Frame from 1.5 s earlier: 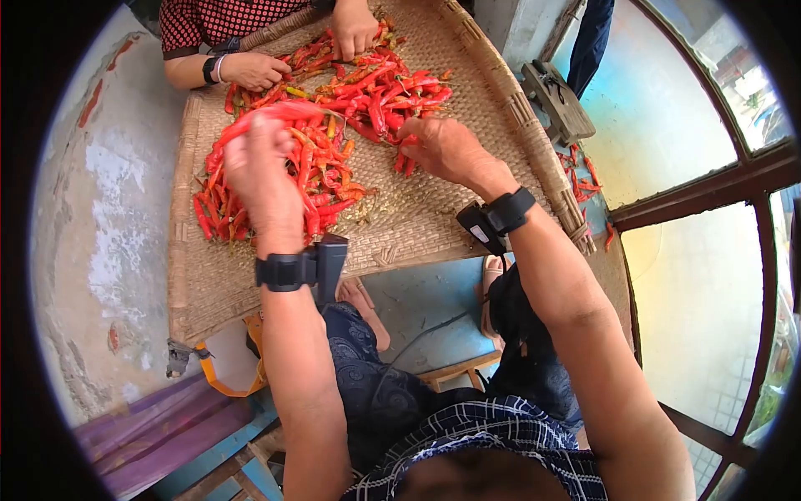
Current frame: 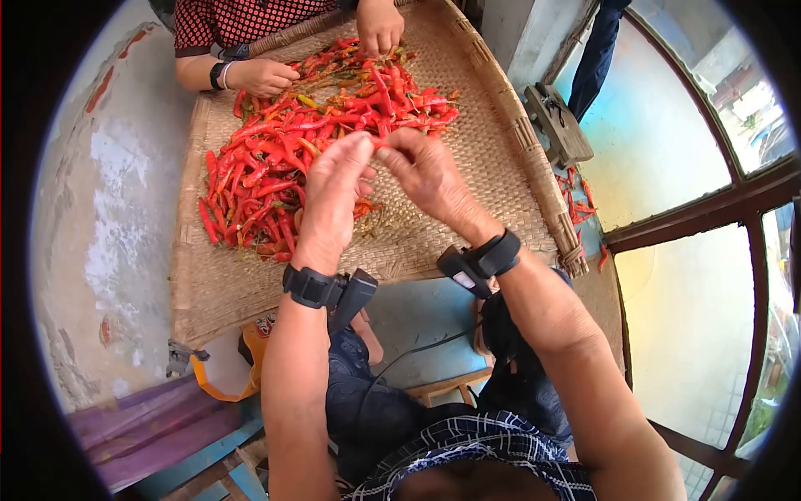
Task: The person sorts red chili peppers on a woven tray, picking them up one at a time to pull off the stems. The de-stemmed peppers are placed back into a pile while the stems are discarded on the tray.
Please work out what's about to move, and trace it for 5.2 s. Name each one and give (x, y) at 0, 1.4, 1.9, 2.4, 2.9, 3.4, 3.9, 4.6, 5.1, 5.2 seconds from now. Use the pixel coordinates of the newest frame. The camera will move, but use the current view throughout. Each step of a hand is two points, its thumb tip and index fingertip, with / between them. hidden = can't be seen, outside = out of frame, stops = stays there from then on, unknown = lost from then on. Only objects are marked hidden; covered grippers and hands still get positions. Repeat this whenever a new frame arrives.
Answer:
red chili pepper: hidden hidden (410, 156) (373, 145) hidden hidden hidden hidden hidden hidden
red chili pepper: hidden hidden hidden hidden hidden hidden hidden (413, 169) (398, 162) (390, 160)
left hand: (362, 142)/(369, 135) (388, 168)/(384, 157) (400, 169)/(402, 144) (373, 146)/(379, 137) (254, 142)/(253, 135) (376, 153)/(373, 151) (299, 144)/(271, 126) (406, 173)/(408, 153) (380, 150)/(382, 148) (357, 141)/(358, 137)
right hand: (382, 153)/(383, 150) (437, 183)/(440, 166) (428, 164)/(438, 158) (410, 172)/(420, 169) (428, 170)/(433, 163) (432, 138)/(438, 138) (434, 166)/(445, 163) (416, 170)/(426, 159) (404, 181)/(414, 172) (409, 170)/(417, 162)

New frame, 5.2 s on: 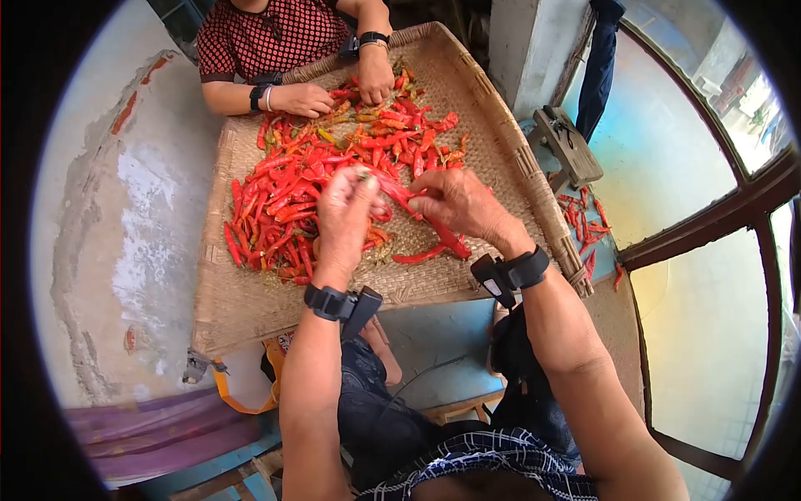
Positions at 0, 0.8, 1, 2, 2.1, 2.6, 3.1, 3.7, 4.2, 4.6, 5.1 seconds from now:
long red chili pepper: hidden hidden hidden hidden hidden (437, 143) (285, 146) hidden hidden hidden hidden
left hand: (366, 176)/(368, 173) (298, 175)/(305, 169) (363, 176)/(376, 173) (232, 195)/(209, 201) (241, 190)/(212, 190) (418, 196)/(409, 177) (313, 166)/(334, 163) (410, 197)/(418, 203) (251, 184)/(286, 165) (412, 206)/(415, 205) (241, 194)/(268, 175)
right hand: (415, 202)/(422, 194) (445, 176)/(449, 175) (419, 191)/(421, 191) (451, 186)/(450, 178) (443, 192)/(441, 182) (435, 168)/(443, 173) (455, 178)/(451, 170) (428, 201)/(429, 195) (444, 217)/(458, 209) (407, 206)/(408, 203) (454, 184)/(446, 181)

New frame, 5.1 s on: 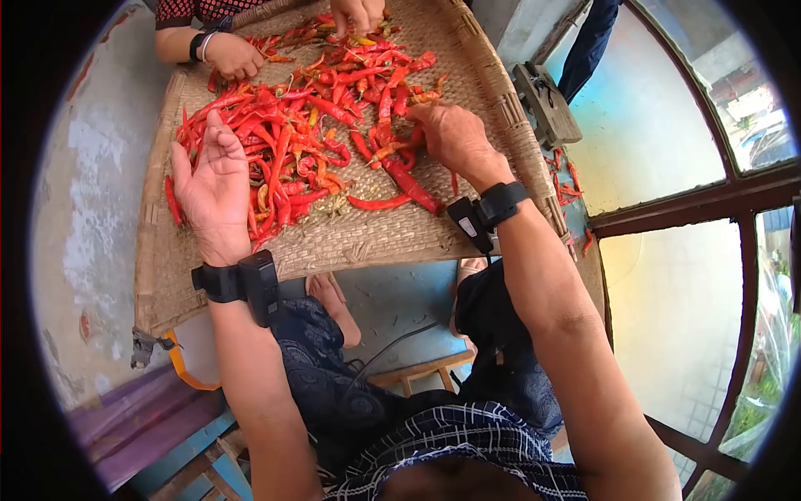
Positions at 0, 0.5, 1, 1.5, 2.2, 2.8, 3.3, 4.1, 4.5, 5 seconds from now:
orange-red chili pepper: hidden (418, 110) (291, 88) hidden hidden hidden hidden hidden hidden hidden
thin red chili pepper: (453, 180) (453, 180) (453, 180) (446, 144) (156, 120) hidden hidden hidden hidden hidden
thin orange chili pepper: (388, 150) (388, 150) (388, 150) (388, 150) (378, 172) (369, 122) hidden hidden hidden hidden
red chili pepper: hidden hidden hidden hidden hidden hidden hidden (383, 165) (228, 104) hidden
left hand: (177, 138)/(209, 113) (357, 137)/(366, 133) (254, 100)/(270, 93) (306, 119)/(323, 102) (176, 144)/(194, 129) (343, 134)/(337, 121) (213, 124)/(200, 114) (365, 136)/(373, 130) (194, 130)/(200, 118) (315, 118)/(320, 108)
right hand: (427, 126)/(418, 122) (429, 119)/(431, 114) (429, 123)/(437, 116) (432, 134)/(447, 129) (389, 158)/(389, 147) (408, 110)/(411, 105) (404, 139)/(410, 134) (366, 150)/(375, 156) (413, 117)/(413, 113) (400, 132)/(404, 128)

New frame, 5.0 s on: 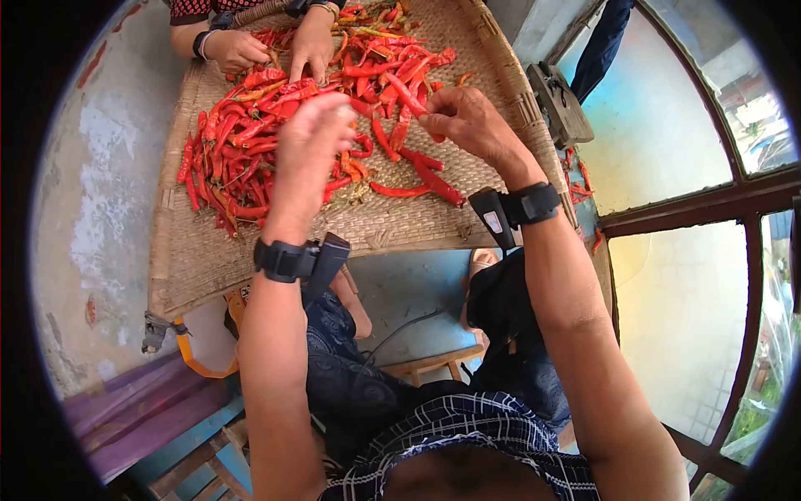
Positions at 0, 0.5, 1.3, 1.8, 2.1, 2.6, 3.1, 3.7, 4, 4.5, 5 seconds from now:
curved red chili pepper: (399, 192) (399, 192) (399, 192) (399, 192) (399, 192) (399, 192) (399, 192) (399, 192) (399, 192) (408, 188) (398, 137)
large dark red chili pepper: (438, 183) (438, 183) (438, 183) (438, 183) (438, 183) (438, 183) (419, 149) hidden hidden hidden hidden
long red chili pepper: (408, 98) (285, 96) hidden hidden hidden hidden hidden hidden hidden hidden hidden
small red chili pepper: (423, 159) (423, 159) (418, 139) hidden hidden hidden hidden hidden hidden hidden hidden
red chili pepper: hidden hidden hidden hidden (400, 113) (327, 103) hidden hidden hidden hidden hidden
red chili pepper: hidden hidden hidden hidden hidden (381, 145) (381, 145) (379, 148) (389, 136) (341, 126) hidden
left hand: (346, 107)/(349, 98) (266, 91)/(273, 86) (417, 144)/(418, 122) (245, 95)/(218, 96) (295, 93)/(283, 79) (297, 90)/(305, 98) (354, 111)/(344, 92) (261, 98)/(263, 104) (319, 103)/(318, 93) (304, 91)/(309, 89) (309, 106)/(292, 99)
right hand: (425, 124)/(428, 121) (428, 127)/(428, 125) (425, 128)/(430, 127) (419, 137)/(403, 135) (406, 121)/(406, 115) (416, 166)/(427, 156) (409, 137)/(413, 139) (386, 155)/(374, 152) (381, 119)/(386, 117) (385, 167)/(391, 154) (398, 141)/(405, 143)

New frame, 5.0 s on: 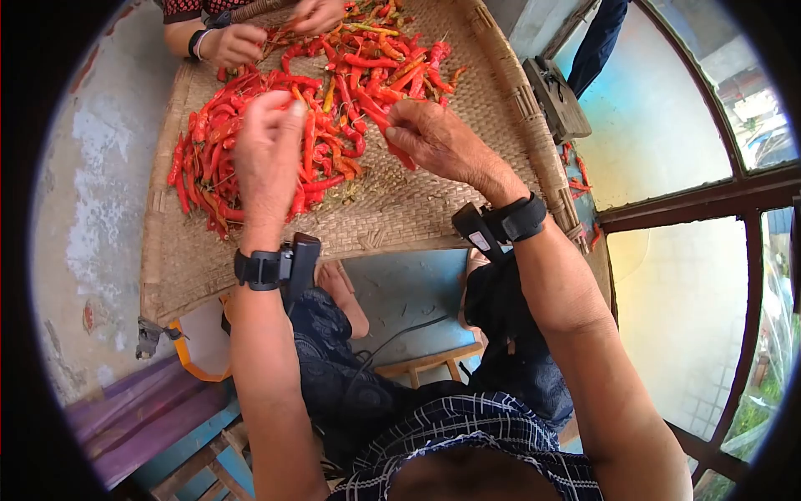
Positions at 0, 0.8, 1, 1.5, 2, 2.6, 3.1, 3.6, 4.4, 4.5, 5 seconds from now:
orange chili pepper: hidden hidden hidden hidden hidden hidden (366, 105) (348, 111) (223, 105) stops
orange-red chili pepper: hidden hidden hidden hidden hidden hidden hidden hidden hidden (412, 132) (383, 115)
left hand: (297, 103)/(279, 97) (275, 109)/(253, 95) (284, 107)/(267, 92) (318, 118)/(303, 107) (341, 116)/(330, 104) (373, 135)/(373, 114) (366, 102)/(367, 101) (321, 94)/(332, 91) (280, 101)/(284, 91) (322, 108)/(328, 94) (367, 104)/(370, 103)
right hand: (390, 137)/(397, 139) (374, 114)/(376, 84) (357, 118)/(357, 76) (425, 152)/(421, 145) (398, 94)/(404, 62) (438, 133)/(434, 124) (453, 111)/(448, 80) (380, 139)/(385, 129) (417, 132)/(414, 117) (423, 143)/(416, 128) (400, 125)/(399, 113)

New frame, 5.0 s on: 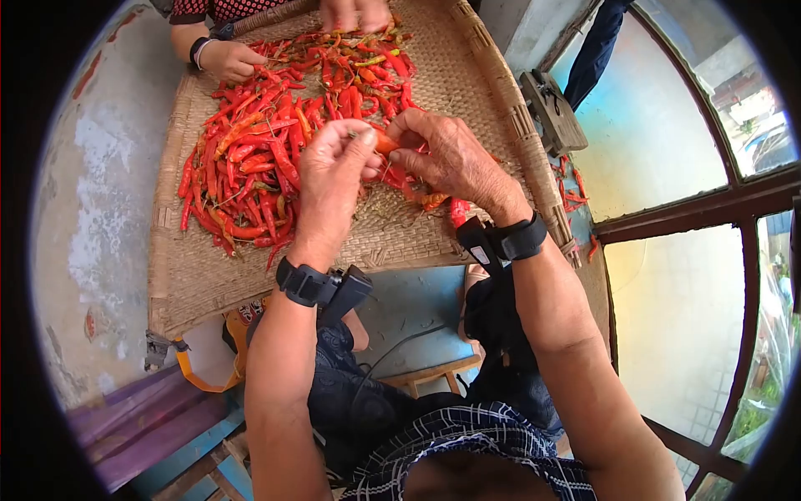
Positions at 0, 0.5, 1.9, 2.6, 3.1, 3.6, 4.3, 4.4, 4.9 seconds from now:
plump red chili pepper: hidden hidden hidden (373, 165) (379, 121) (286, 101) hidden hidden hidden
red chili pepper: hidden hidden hidden hidden hidden hidden (384, 158) (386, 152) (347, 139)
left hand: (369, 131)/(372, 129) (247, 133)/(233, 117) (368, 148)/(365, 133) (254, 121)/(238, 113) (372, 135)/(371, 132) (252, 122)/(268, 120) (239, 137)/(201, 129) (257, 129)/(230, 116) (322, 117)/(328, 116)
right hand: (401, 151)/(400, 138) (416, 147)/(412, 140) (413, 149)/(405, 143) (382, 178)/(397, 165) (394, 152)/(407, 143) (407, 124)/(408, 133) (391, 172)/(397, 157) (399, 166)/(403, 152) (364, 153)/(374, 150)

